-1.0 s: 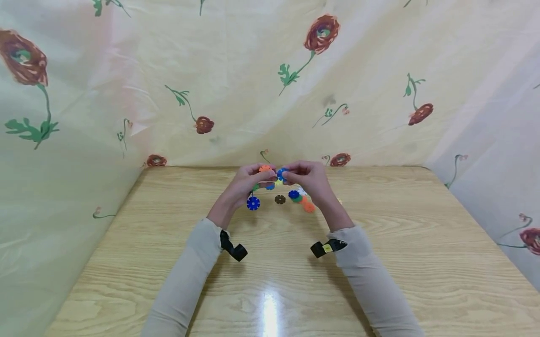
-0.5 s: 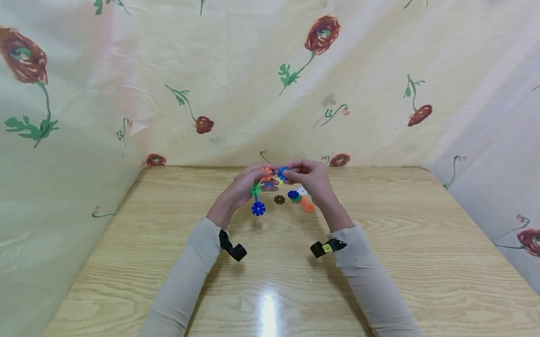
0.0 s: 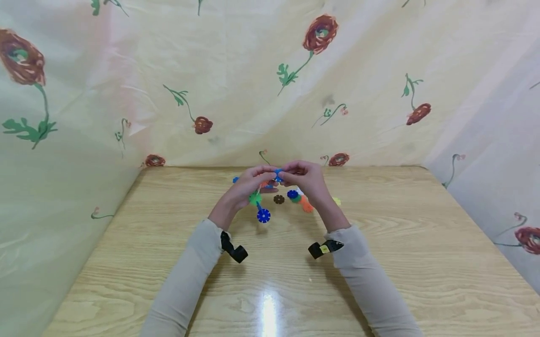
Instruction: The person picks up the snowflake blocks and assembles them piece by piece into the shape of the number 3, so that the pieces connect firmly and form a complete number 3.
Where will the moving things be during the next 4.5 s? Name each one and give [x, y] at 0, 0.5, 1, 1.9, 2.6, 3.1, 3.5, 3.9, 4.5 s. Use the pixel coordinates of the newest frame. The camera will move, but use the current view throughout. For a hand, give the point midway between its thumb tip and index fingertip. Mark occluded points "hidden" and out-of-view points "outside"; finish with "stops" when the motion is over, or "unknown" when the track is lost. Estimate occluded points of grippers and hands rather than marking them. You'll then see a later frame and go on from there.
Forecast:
orange snowflake block: [308, 207] [308, 207] [308, 207] [306, 206] [288, 171] [285, 169] [286, 170] [284, 173] [282, 175]
right hand: [289, 171] [299, 172] [319, 197] [317, 206] [297, 170] [294, 169] [292, 169] [290, 172] [287, 175]

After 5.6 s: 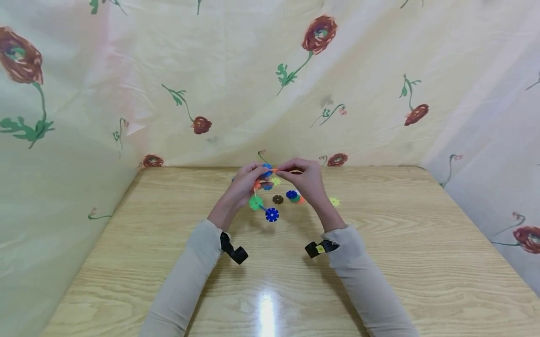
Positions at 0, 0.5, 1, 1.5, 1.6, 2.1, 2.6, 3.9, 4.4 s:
dark blue snowflake block: [291, 195] [291, 195] [291, 195] [291, 194] [291, 194] [288, 199] [287, 175] stops
right hand: [286, 170] [289, 174] [301, 192] [300, 197] [299, 197] [297, 197] [297, 171] [293, 168] [295, 166]

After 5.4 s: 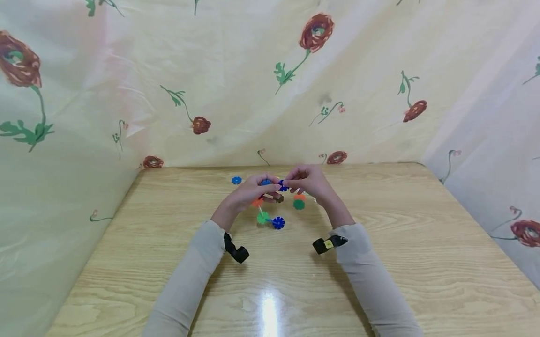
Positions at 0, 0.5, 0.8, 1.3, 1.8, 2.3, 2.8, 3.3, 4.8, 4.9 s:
dark green snowflake block: [299, 204] [299, 204] [299, 204] [299, 202] [297, 189] [293, 177] [292, 177] [292, 175] [287, 177] [286, 178]
right hand: [293, 181] [303, 192] [305, 198] [306, 204] [304, 189] [302, 177] [300, 177] [300, 176] [304, 179] [307, 183]

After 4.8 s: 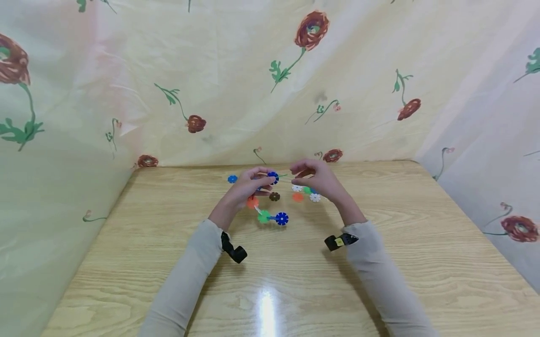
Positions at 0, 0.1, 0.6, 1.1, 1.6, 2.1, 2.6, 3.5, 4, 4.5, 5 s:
orange snowflake block: [298, 197] [298, 197] [298, 197] [297, 198] [295, 180] [292, 176] [290, 177] [289, 182] [288, 177] stops
right hand: [300, 177] [303, 181] [305, 196] [306, 200] [302, 178] [301, 175] [298, 177] [297, 179] [296, 176] stops

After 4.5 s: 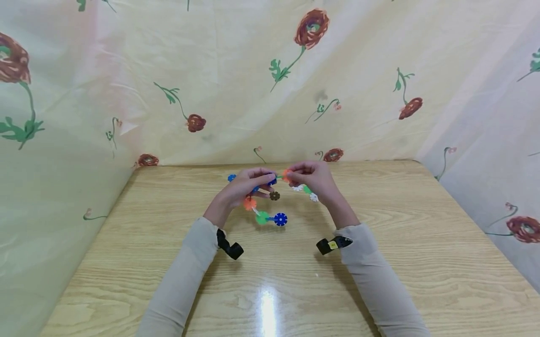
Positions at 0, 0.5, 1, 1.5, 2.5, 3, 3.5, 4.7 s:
white snowflake block: [314, 197] [314, 197] [314, 197] [314, 197] [314, 197] [316, 198] [316, 196] [299, 176]
right hand: [296, 173] [295, 175] [294, 178] [297, 180] [323, 198] [326, 198] [327, 198] [305, 175]

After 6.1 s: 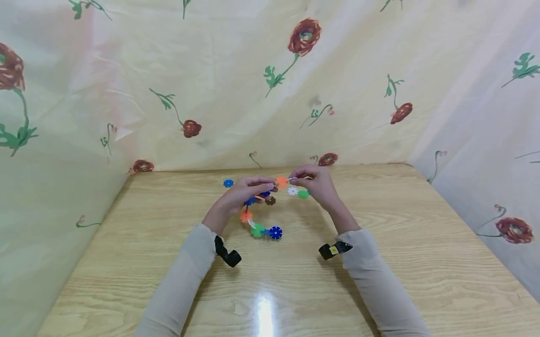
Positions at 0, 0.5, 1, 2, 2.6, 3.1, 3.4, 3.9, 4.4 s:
dark blue snowflake block: [265, 192] [260, 185] [258, 184] [260, 184] [264, 186] [269, 188] stops
left hand: [284, 184] [281, 182] [279, 181] [276, 173] [277, 180] [280, 185] stops
right hand: [299, 179] [296, 180] [294, 179] [294, 176] [296, 175] [288, 179] [285, 187] stops

